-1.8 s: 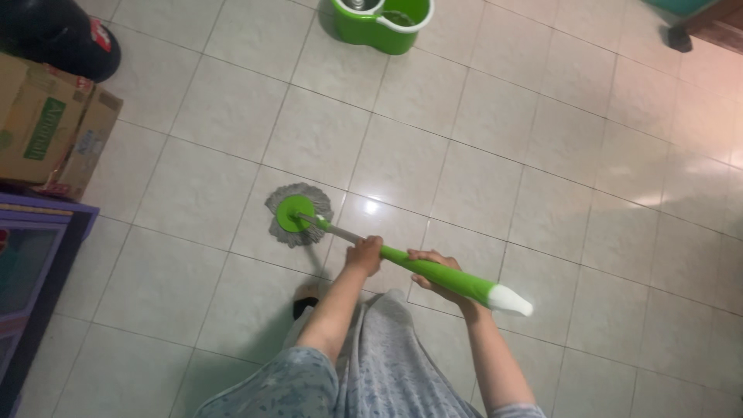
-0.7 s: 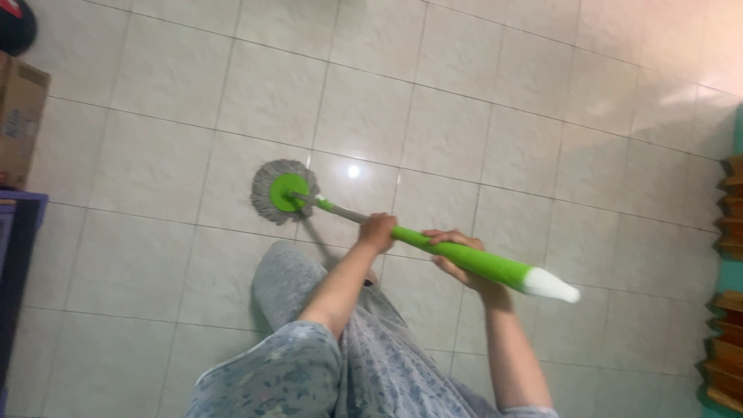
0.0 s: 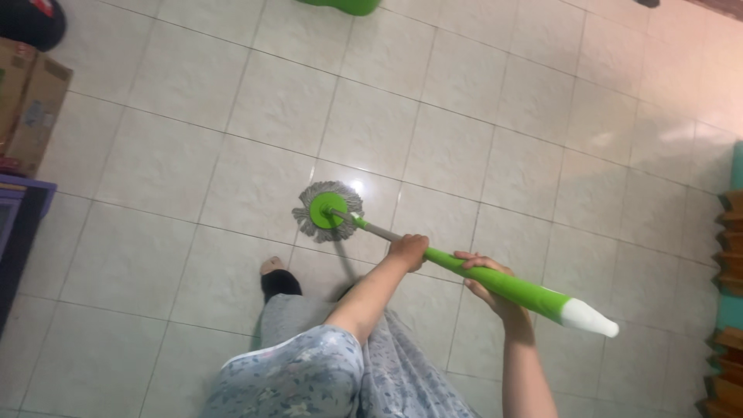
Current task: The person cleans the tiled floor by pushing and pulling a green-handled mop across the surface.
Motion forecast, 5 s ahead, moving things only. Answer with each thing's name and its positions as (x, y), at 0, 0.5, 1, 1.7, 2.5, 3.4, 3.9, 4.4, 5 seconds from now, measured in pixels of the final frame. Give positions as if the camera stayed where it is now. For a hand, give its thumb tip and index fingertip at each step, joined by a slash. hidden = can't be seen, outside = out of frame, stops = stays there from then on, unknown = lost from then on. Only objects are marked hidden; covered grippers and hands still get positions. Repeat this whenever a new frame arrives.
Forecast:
green-handled spin mop: (435, 255) (289, 211) (265, 214) (459, 264) (380, 225) (291, 203) (442, 247) (475, 255) (334, 191)
left hand: (423, 258)/(423, 248) (289, 219)/(287, 207) (268, 220)/(265, 204) (441, 268)/(443, 256) (374, 231)/(373, 218) (294, 212)/(291, 198) (433, 253)/(428, 241) (462, 260)/(458, 248) (335, 200)/(333, 188)
right hand: (463, 280)/(463, 268) (297, 231)/(291, 212) (274, 236)/(267, 214) (485, 295)/(484, 278) (397, 248)/(394, 230) (301, 227)/(294, 206) (469, 277)/(467, 256) (501, 283)/(500, 264) (348, 215)/(340, 191)

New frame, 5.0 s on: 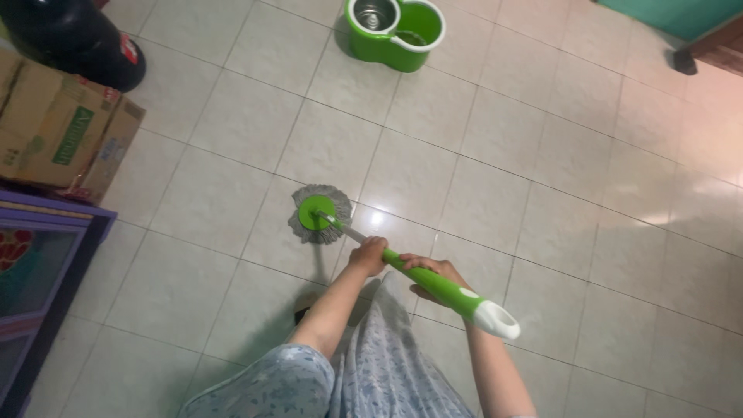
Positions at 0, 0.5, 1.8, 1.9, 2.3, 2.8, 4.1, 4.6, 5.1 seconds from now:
green-handled spin mop: (392, 258) (326, 242) (534, 338) (518, 324) (417, 268) (324, 251) (511, 336) (398, 276) (321, 262)
left hand: (386, 260)/(385, 249) (324, 246)/(322, 233) (509, 331)/(510, 324) (495, 320)/(496, 313) (405, 276)/(404, 261) (318, 258)/(316, 244) (491, 331)/(490, 320) (389, 277)/(388, 266) (315, 266)/(315, 253)
right hand: (412, 290)/(407, 268) (327, 261)/(332, 246) (572, 372)/(573, 357) (556, 357)/(556, 343) (441, 293)/(440, 278) (338, 278)/(336, 258) (541, 372)/(543, 354) (418, 306)/(418, 286) (334, 294)/(329, 274)

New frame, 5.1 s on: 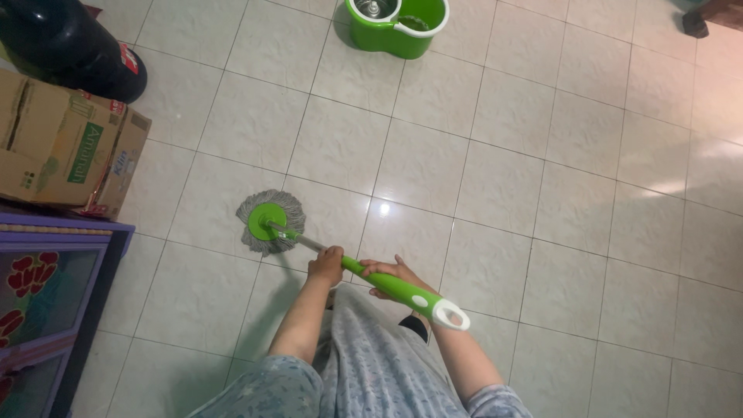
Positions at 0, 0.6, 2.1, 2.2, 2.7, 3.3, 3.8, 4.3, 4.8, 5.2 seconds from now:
green-handled spin mop: (352, 265) (449, 296) (371, 257) (358, 255) (379, 269) (560, 326) (522, 297) (383, 262) (367, 268) (480, 297)
left hand: (343, 267)/(342, 255) (434, 295)/(431, 284) (367, 259)/(362, 248) (355, 258)/(350, 247) (370, 267)/(366, 259) (535, 323)/(528, 314) (500, 297)/(497, 287) (375, 266)/(370, 251) (357, 273)/(353, 258) (457, 297)/(455, 283)
right hand: (372, 297)/(365, 277) (482, 330)/(477, 308) (398, 284)/(389, 265) (382, 282)/(374, 262) (401, 294)/(401, 277) (607, 363)/(606, 345) (562, 330)/(563, 314) (407, 288)/(405, 271) (391, 298)/(390, 279) (522, 333)/(520, 313)

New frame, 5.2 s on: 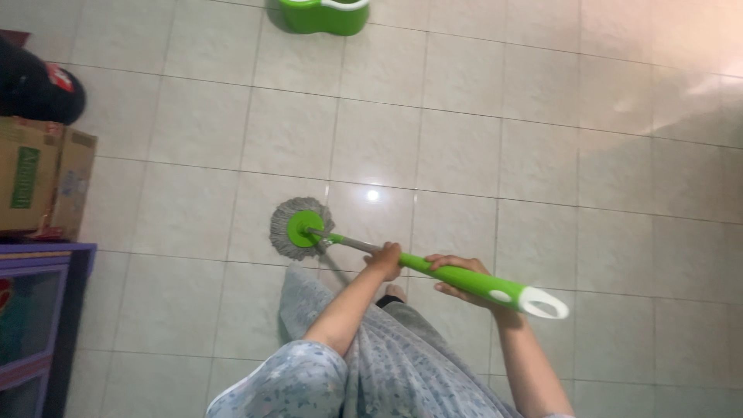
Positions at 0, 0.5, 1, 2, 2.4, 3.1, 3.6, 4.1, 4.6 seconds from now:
green-handled spin mop: (410, 261) (524, 287) (435, 256) (309, 250) (442, 273) (499, 277) (369, 239) (283, 232) (374, 236)
left hand: (400, 267)/(398, 253) (505, 287)/(502, 273) (425, 259)/(421, 248) (303, 252)/(304, 243) (423, 272)/(427, 267) (477, 276)/(479, 269) (365, 243)/(361, 231) (288, 239)/(283, 228) (374, 243)/(367, 230)
right hand: (434, 288)/(432, 269) (562, 318)/(559, 299) (457, 281)/(457, 265) (325, 273)/(314, 251) (472, 304)/(466, 280) (523, 306)/(524, 286) (383, 264)/(377, 242) (285, 252)/(285, 229) (396, 253)/(395, 238)

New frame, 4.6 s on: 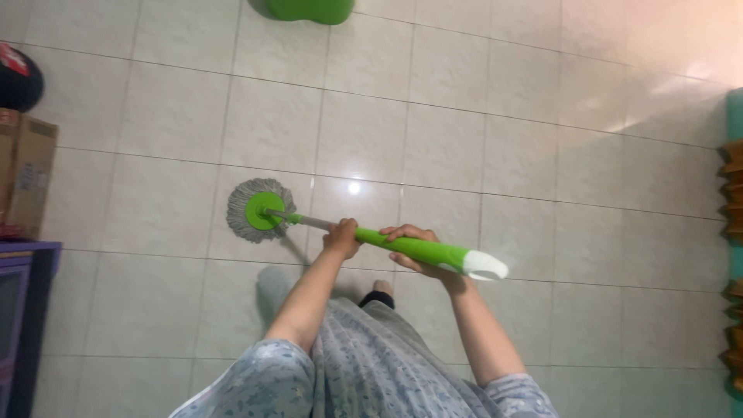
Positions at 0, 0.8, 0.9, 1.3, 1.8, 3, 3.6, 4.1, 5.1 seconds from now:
green-handled spin mop: (366, 236) (486, 244) (465, 235) (347, 218) (272, 225) (510, 259) (392, 223) (271, 216) (466, 249)
left hand: (364, 242)/(356, 228) (472, 247)/(465, 234) (453, 239)/(446, 228) (346, 225)/(338, 214) (275, 231)/(266, 219) (491, 257)/(486, 248) (382, 228)/(378, 219) (271, 224)/(264, 212) (455, 253)/(448, 239)
right hand: (391, 256)/(390, 240) (522, 264)/(520, 251) (500, 254)/(498, 240) (373, 232)/(363, 216) (293, 241)/(280, 223) (553, 288)/(549, 268) (423, 246)/(416, 226) (284, 234)/(274, 213) (507, 270)/(505, 256)

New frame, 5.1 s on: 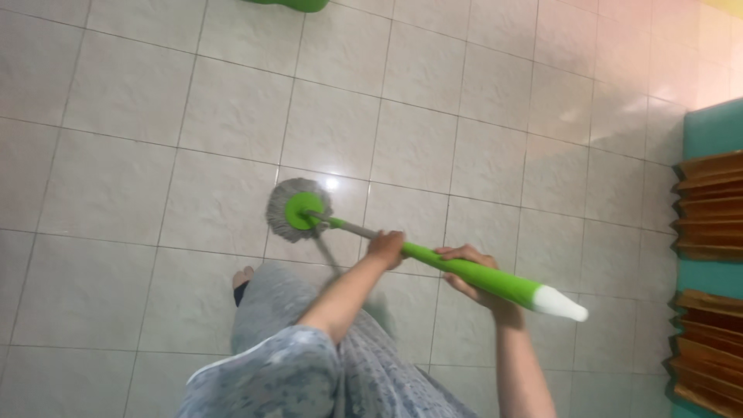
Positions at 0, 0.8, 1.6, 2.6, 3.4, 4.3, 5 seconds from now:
green-handled spin mop: (413, 251) (397, 245) (204, 217) (459, 281) (316, 232) (238, 220) (451, 271)
left hand: (407, 255)/(402, 240) (388, 249)/(384, 237) (212, 224)/(206, 211) (441, 280)/(439, 270) (313, 233)/(312, 225) (237, 224)/(235, 215) (433, 268)/(431, 259)
right hand: (444, 275)/(443, 260) (423, 273)/(421, 255) (208, 238)/(205, 215) (489, 314)/(492, 297) (333, 260)/(327, 241) (243, 240)/(245, 223) (489, 304)/(488, 288)

